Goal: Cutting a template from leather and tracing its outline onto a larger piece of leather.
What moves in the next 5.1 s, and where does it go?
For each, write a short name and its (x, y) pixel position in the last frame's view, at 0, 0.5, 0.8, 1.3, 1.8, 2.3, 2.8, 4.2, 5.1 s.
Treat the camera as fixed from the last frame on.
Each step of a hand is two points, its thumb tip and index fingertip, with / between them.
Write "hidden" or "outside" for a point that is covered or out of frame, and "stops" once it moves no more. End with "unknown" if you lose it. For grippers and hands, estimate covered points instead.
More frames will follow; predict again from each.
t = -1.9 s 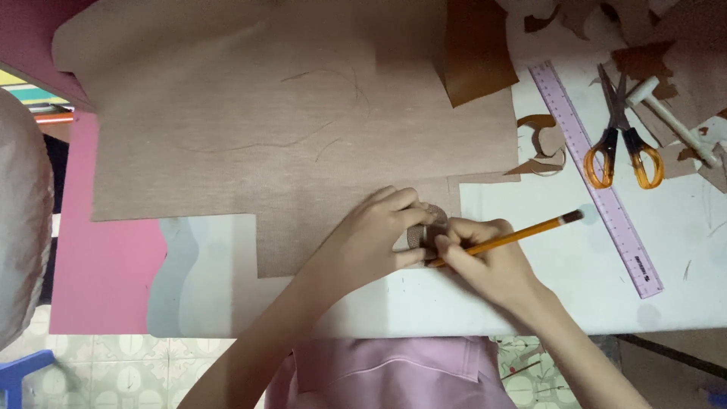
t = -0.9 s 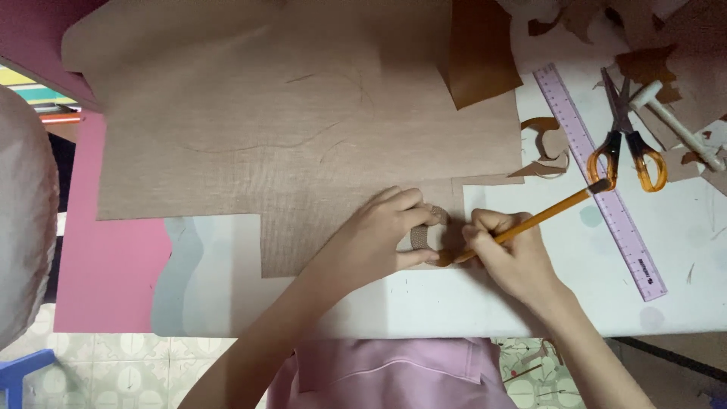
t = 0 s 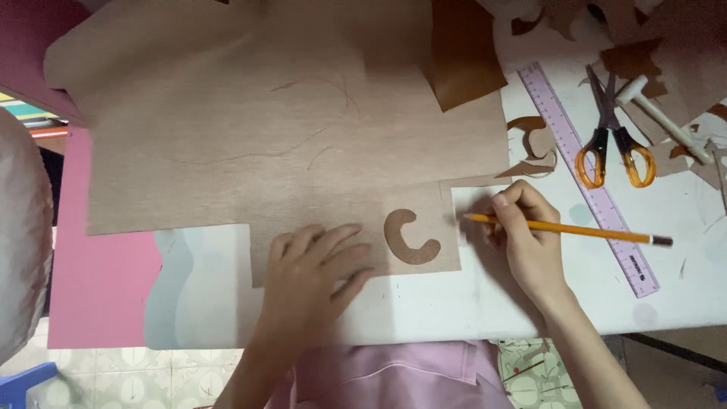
orange pencil: (566, 228) (559, 242) (576, 233) (535, 249) (533, 253) (529, 252) (514, 189) stops
C-shaped brown leather template: (399, 242) (309, 193) (345, 188) (385, 195) (384, 196) (385, 197) (411, 198) (408, 240) (412, 241)
left hand: (371, 267)/(367, 253) (341, 248)/(332, 200) (373, 251)/(369, 199) (398, 266)/(428, 260) (395, 268)/(428, 259) (398, 263)/(423, 248) (406, 243)/(415, 205) (413, 264)/(409, 221) (415, 263)/(416, 224)
right hand: (499, 195)/(502, 220) (518, 188)/(519, 181) (514, 194)/(518, 197) (467, 236)/(493, 261) (467, 242)/(492, 265) (459, 250)/(488, 268) (550, 203)/(522, 163) (439, 257)/(444, 213) (442, 258)/(449, 238)

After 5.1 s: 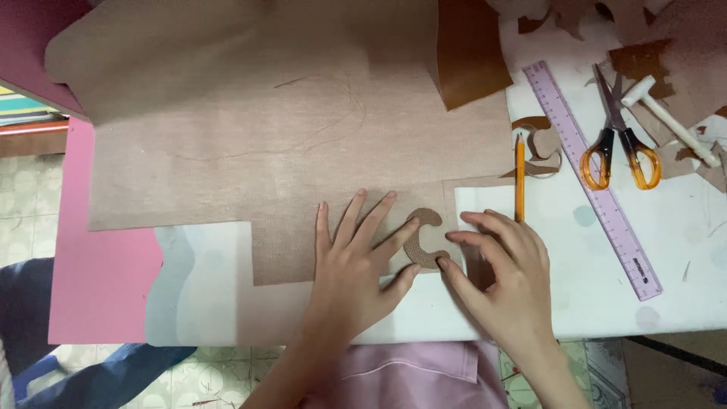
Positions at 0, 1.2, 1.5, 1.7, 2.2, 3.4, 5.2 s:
C-shaped brown leather template: (415, 242) (415, 243) (413, 243) (413, 243) (414, 243) (486, 208) (594, 184)
orange-handled scissors: (616, 127) (616, 127) (616, 127) (616, 127) (616, 127) (616, 127) (662, 131)
left hand: (417, 264)/(419, 225) (409, 266)/(419, 260) (403, 263)/(408, 259) (403, 263)/(408, 259) (396, 261)/(404, 254) (394, 262)/(406, 248) (422, 267)/(414, 267)
right hand: (444, 259)/(452, 239) (451, 269)/(450, 249) (449, 266)/(449, 254) (448, 265)/(448, 253) (450, 267)/(450, 246) (490, 238)/(497, 232) (676, 169)/(679, 160)

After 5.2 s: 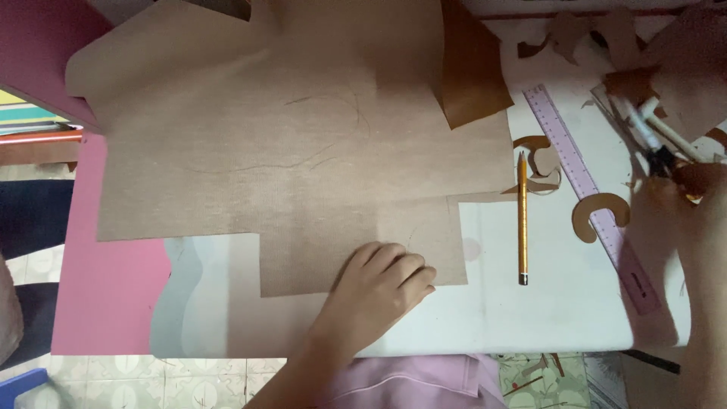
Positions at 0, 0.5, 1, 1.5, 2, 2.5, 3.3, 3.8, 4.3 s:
orange-handled scissors: (657, 151) (607, 311) (430, 350) (405, 312) (408, 313) (408, 300) (406, 279) (405, 271) (501, 350)
left hand: (430, 279)/(422, 278) (389, 283)/(385, 280) (383, 276)/(382, 287) (380, 279)/(380, 286) (384, 280)/(378, 289) (385, 285)/(384, 288) (385, 293)/(381, 289) (379, 293)/(377, 292) (427, 307)/(420, 269)
right hand: (670, 187)/(673, 179) (601, 319)/(587, 311) (437, 376)/(425, 362) (403, 337)/(407, 364) (403, 337)/(418, 367) (401, 322)/(414, 355) (395, 300)/(408, 336) (393, 292)/(404, 322) (531, 390)/(513, 353)

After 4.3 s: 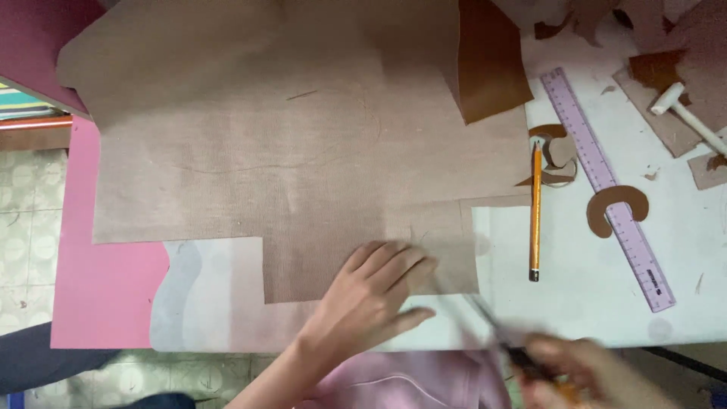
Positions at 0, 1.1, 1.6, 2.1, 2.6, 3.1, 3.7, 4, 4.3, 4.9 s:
orange-handled scissors: (511, 350) (507, 234) (496, 235) (484, 239) (484, 243) (468, 246) (517, 116) (532, 106) (515, 126) (450, 230)
small square of beige leather with traced outline: hidden (437, 270) (439, 272) (434, 277) (431, 278) (434, 287) (459, 175) (436, 139) (426, 174) (369, 144)
left hand: (433, 305)/(427, 266) (432, 293)/(432, 279) (437, 296)/(430, 279) (428, 303)/(424, 287) (423, 304)/(418, 286) (421, 309)/(420, 294) (421, 215)/(418, 189) (410, 174)/(393, 126) (431, 189)/(421, 157) (385, 157)/(385, 157)
right hand: (539, 388)/(521, 350) (525, 250)/(558, 247) (514, 253)/(546, 252) (499, 258)/(536, 245) (498, 264)/(535, 247) (482, 268)/(521, 251) (505, 183)/(498, 171) (470, 168)/(485, 146) (457, 179)/(472, 165) (435, 263)/(437, 268)

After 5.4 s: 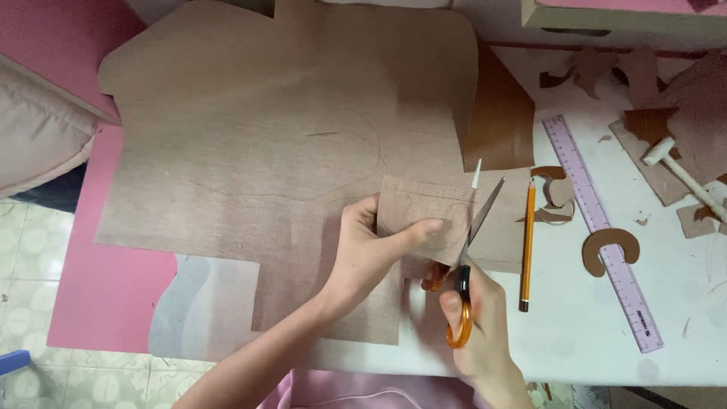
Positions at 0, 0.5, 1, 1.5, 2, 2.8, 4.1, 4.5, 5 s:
orange-handled scissors: (462, 261) (466, 267) (466, 262) (472, 261) (479, 271) (466, 291) (457, 276) (463, 280) (476, 288)
small square of beige leather with traced outline: (425, 218) (421, 215) (419, 214) (421, 216) (417, 202) (405, 199) (436, 197) (441, 198) (450, 206)
left hand: (437, 222)/(422, 222) (432, 221)/(421, 213) (431, 221)/(418, 217) (432, 223)/(419, 221) (420, 209)/(396, 218) (402, 188)/(384, 211) (432, 230)/(427, 232) (433, 232)/(434, 216) (436, 236)/(436, 186)
right hand: (452, 292)/(427, 278) (457, 302)/(451, 302) (453, 294)/(466, 308) (463, 295)/(470, 308) (472, 303)/(481, 318) (465, 321)/(479, 337) (455, 311)/(455, 325) (461, 317)/(468, 328) (483, 326)/(496, 343)

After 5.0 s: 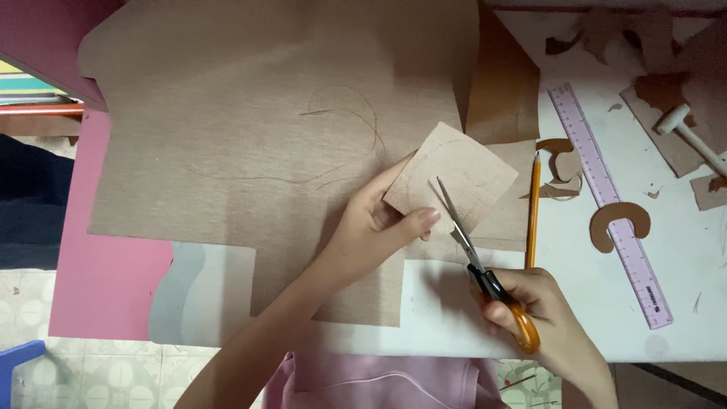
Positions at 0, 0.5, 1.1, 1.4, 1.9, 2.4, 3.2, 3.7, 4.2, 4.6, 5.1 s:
orange-handled scissors: (478, 267) (460, 256) (471, 263) (475, 266) (470, 265) (470, 266) (470, 261) (469, 256) (468, 253) (462, 265) (457, 260)
small square of beige leather with traced outline: (450, 182) (457, 172) (461, 189) (465, 193) (464, 198) (468, 202) (472, 201) (474, 197) (471, 194) (461, 208) (461, 209)
left hand: (435, 214)/(435, 161) (430, 204)/(435, 213) (438, 214)/(431, 240) (440, 216)/(429, 238) (443, 225)/(435, 251) (434, 203)/(414, 232) (441, 210)/(404, 233) (447, 219)/(429, 245) (447, 227)/(438, 251) (440, 207)/(413, 231) (441, 208)/(405, 232)
right hand: (486, 305)/(499, 323) (450, 295)/(462, 306) (480, 305)/(490, 311) (485, 303)/(498, 318) (482, 302)/(483, 318) (479, 302)/(478, 319) (484, 300)/(462, 315) (479, 292)/(455, 312) (478, 290)/(459, 314) (473, 305)/(451, 313) (465, 300)/(449, 311)

